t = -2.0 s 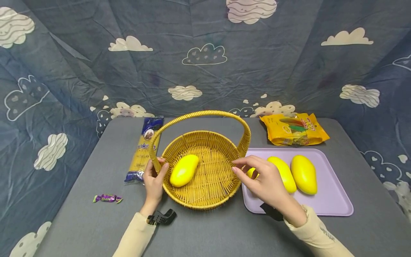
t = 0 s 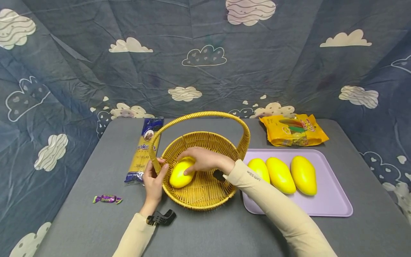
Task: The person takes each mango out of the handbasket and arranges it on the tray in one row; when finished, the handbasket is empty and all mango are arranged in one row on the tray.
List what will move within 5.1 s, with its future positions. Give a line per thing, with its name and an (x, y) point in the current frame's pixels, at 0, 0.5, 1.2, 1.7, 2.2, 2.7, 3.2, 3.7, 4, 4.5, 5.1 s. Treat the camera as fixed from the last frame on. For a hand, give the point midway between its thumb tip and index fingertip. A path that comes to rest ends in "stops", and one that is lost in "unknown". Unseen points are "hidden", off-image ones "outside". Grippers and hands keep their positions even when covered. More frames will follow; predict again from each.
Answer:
yellow mango: (184, 172) (187, 173) (191, 176) (199, 174) (201, 169) (212, 162) (248, 163) (289, 157) (309, 156) (329, 165) (331, 170)
right hand: (187, 165) (188, 169) (192, 173) (198, 172) (200, 166) (214, 161) (255, 163) (298, 157) (318, 153) (339, 159) (342, 164)

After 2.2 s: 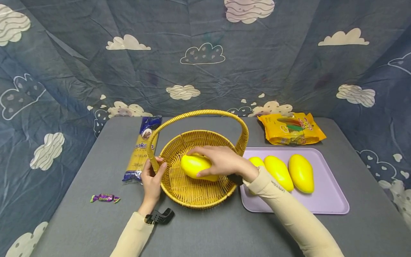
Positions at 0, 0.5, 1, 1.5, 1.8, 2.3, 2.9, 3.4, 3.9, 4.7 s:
yellow mango: (200, 168) (210, 160) (246, 162) (287, 155) (307, 154) (327, 163) (328, 169) (322, 171) stops
right hand: (198, 164) (212, 160) (253, 162) (296, 156) (316, 152) (336, 157) (339, 162) (330, 164) (330, 164) (337, 165)

